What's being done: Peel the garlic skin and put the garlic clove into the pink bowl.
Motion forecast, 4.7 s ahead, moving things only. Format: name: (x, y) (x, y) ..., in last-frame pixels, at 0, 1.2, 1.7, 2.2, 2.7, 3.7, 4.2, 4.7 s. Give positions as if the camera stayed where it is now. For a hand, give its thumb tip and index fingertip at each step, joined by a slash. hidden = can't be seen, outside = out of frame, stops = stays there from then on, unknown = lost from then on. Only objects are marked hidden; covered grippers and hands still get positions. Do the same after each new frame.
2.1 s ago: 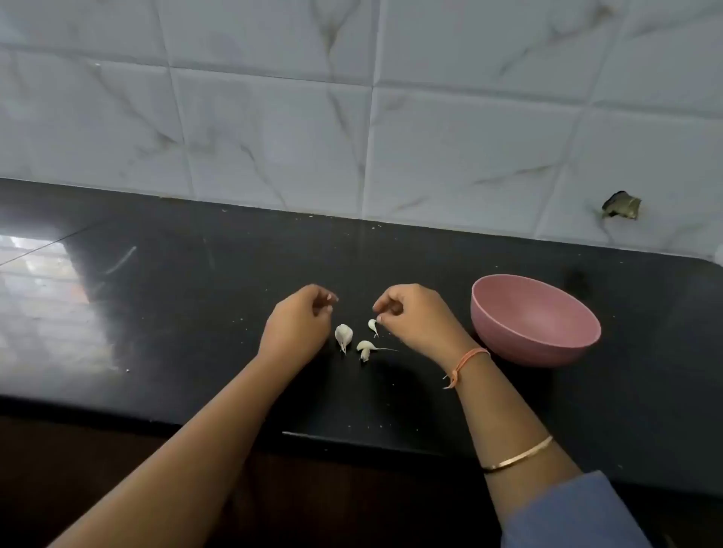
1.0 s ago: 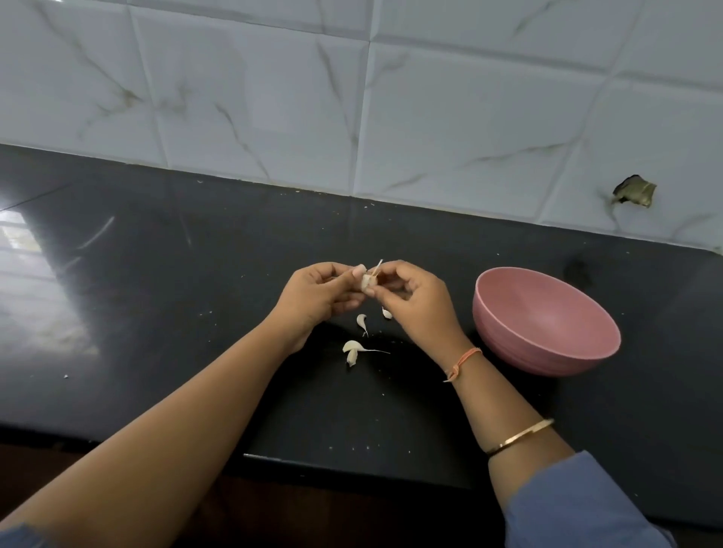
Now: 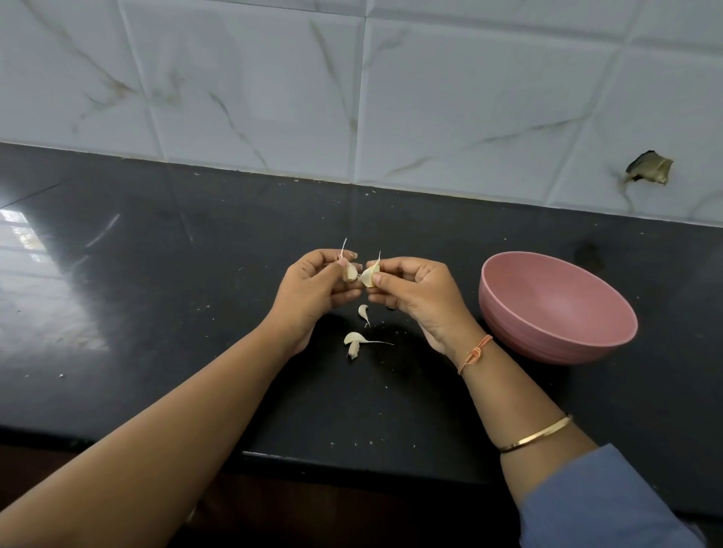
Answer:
curved white garlic clove: (369, 275) (368, 268) (372, 269) (373, 267) (375, 266) (368, 270) (367, 267) (380, 262)
left hand: (346, 262)/(356, 258) (365, 268)/(375, 266) (366, 273)/(376, 272) (365, 269)/(374, 271) (370, 254)/(389, 252) (359, 251)/(382, 263) (357, 245)/(373, 255) (361, 258)/(359, 250)
right hand: (372, 278)/(366, 268) (368, 281)/(369, 263) (365, 282)/(369, 269) (367, 279)/(364, 265) (372, 261)/(367, 257) (372, 261)/(360, 260) (373, 258)/(366, 257) (384, 262)/(383, 252)

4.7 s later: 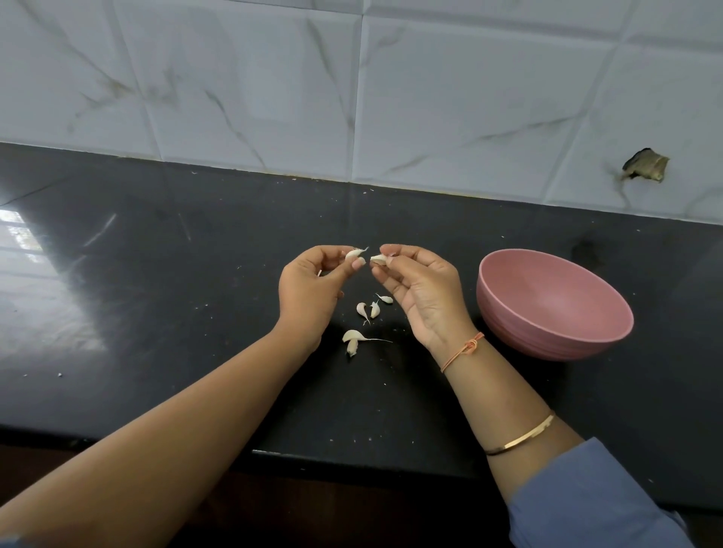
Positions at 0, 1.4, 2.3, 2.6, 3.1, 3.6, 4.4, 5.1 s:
white garlic clove cluster: hidden hidden (349, 280) (359, 280) (377, 259) (373, 257) (363, 258) (374, 261)
curved white garlic clove: (378, 260) (389, 274) hidden hidden (394, 312) stops
left hand: (359, 256)/(357, 248) (375, 277)/(372, 271) (342, 250)/(356, 243) (347, 242)/(358, 237) (370, 262)/(369, 245) (372, 261)/(372, 245) (372, 265)/(365, 249) (367, 263)/(366, 251)
right hand: (382, 260)/(381, 250) (388, 273)/(388, 260) (368, 277)/(356, 263) (358, 282)/(354, 270) (390, 255)/(391, 238) (373, 267)/(376, 261) (368, 275)/(368, 260) (370, 268)/(376, 257)

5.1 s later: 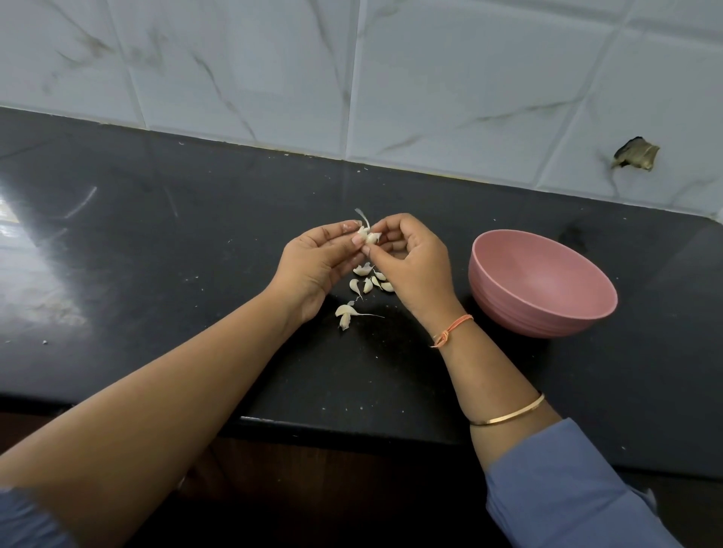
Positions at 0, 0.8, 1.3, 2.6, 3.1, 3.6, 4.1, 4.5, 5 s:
left hand: (362, 238)/(360, 226) (361, 248)/(356, 224) (368, 260)/(368, 221) (367, 240)/(358, 216) (370, 228)/(383, 225) (363, 230)/(380, 232) (357, 235)/(375, 237) (351, 227)/(373, 234) (368, 250)/(367, 236)
right hand: (365, 243)/(371, 233) (388, 264)/(373, 255) (384, 248)/(379, 240) (370, 246)/(364, 239) (372, 237)/(367, 232) (366, 242)/(364, 235) (368, 243)/(359, 241) (370, 241)/(359, 241) (373, 242)/(365, 242)

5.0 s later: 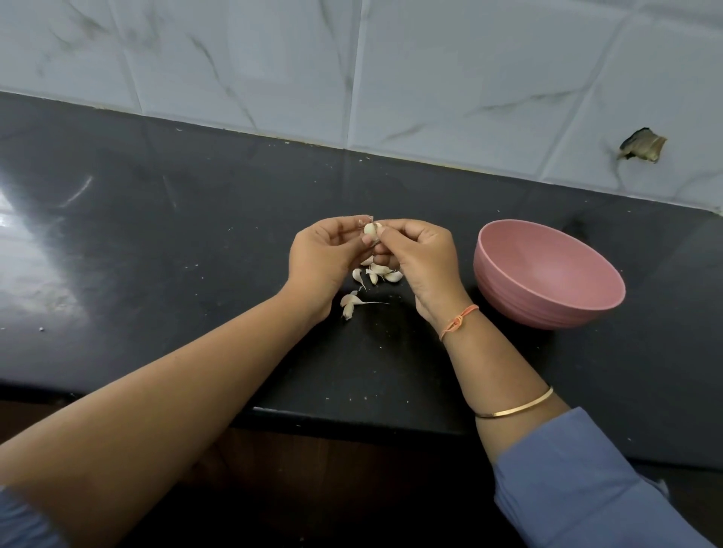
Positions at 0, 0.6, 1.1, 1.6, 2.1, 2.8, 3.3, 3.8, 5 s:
white garlic clove cluster: (373, 229) (374, 233) (386, 232) (397, 236) (403, 236) (382, 232) (386, 225) (391, 252) (392, 262)
long-stemmed garlic clove: (350, 299) (350, 299) (350, 299) (350, 299) (350, 299) (350, 299) (350, 299) (350, 299) (404, 217)
left hand: (372, 239)/(371, 225) (377, 243)/(371, 224) (373, 239)/(365, 214) (353, 243)/(351, 228) (355, 241)/(366, 228) (371, 234)/(376, 224) (355, 226)/(358, 219) (340, 215)/(345, 215) (337, 220)/(344, 216)
right hand: (378, 230)/(369, 230) (397, 238)/(381, 221) (388, 224)/(386, 225) (405, 228)/(399, 233) (401, 229)/(408, 230) (384, 235)/(382, 228) (387, 223)/(384, 221) (406, 243)/(396, 244) (409, 207)/(406, 208)

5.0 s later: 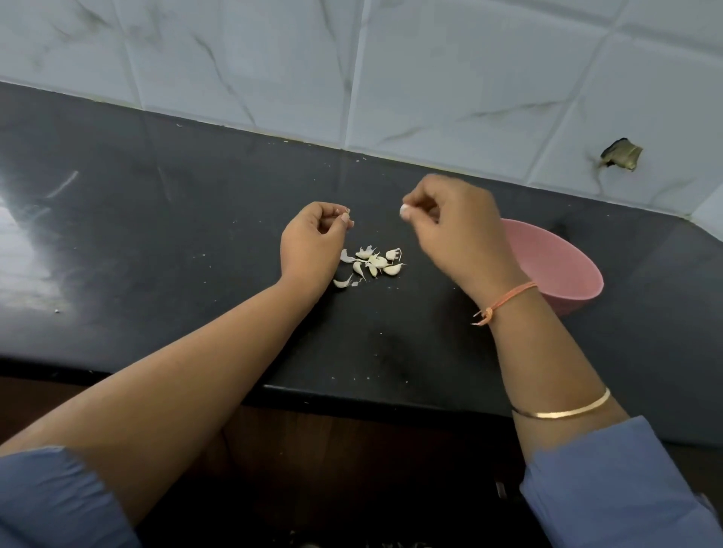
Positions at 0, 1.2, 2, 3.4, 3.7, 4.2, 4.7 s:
long-stemmed garlic clove: (406, 211) (389, 229) (388, 233) (386, 227) (401, 218) (392, 230) (390, 234)
left hand: (340, 214)/(347, 211) (363, 219)/(372, 219) (379, 233)/(388, 232) (372, 230)/(378, 238) (367, 231)/(375, 238) (373, 232)/(378, 222) (382, 235)/(390, 230)
right hand: (410, 203)/(407, 204) (394, 229)/(392, 222) (393, 236)/(386, 222) (389, 232)/(383, 221) (400, 221)/(395, 210) (390, 237)/(390, 223) (387, 242)/(392, 233)

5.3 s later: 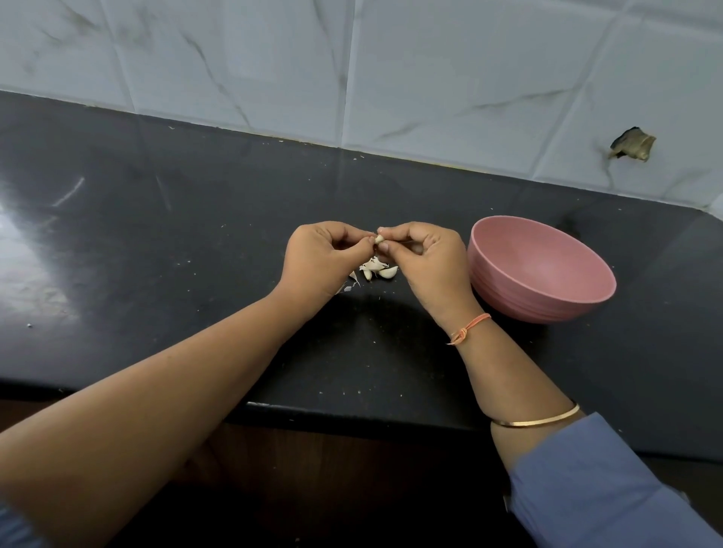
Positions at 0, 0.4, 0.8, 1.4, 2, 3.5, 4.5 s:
long-stemmed garlic clove: (378, 240) (379, 232) (386, 224) (381, 237) (374, 240) (384, 234) (377, 237)
left hand: (372, 238)/(381, 238) (368, 231)/(376, 232) (353, 227)/(363, 230) (369, 236)/(376, 238) (365, 239)/(373, 241) (373, 238)/(380, 242) (365, 239)/(371, 244)
right hand: (382, 244)/(377, 230) (381, 238)/(379, 228) (387, 228)/(388, 217) (381, 244)/(384, 239) (383, 244)/(379, 244) (391, 241)/(391, 245) (378, 240)/(384, 238)

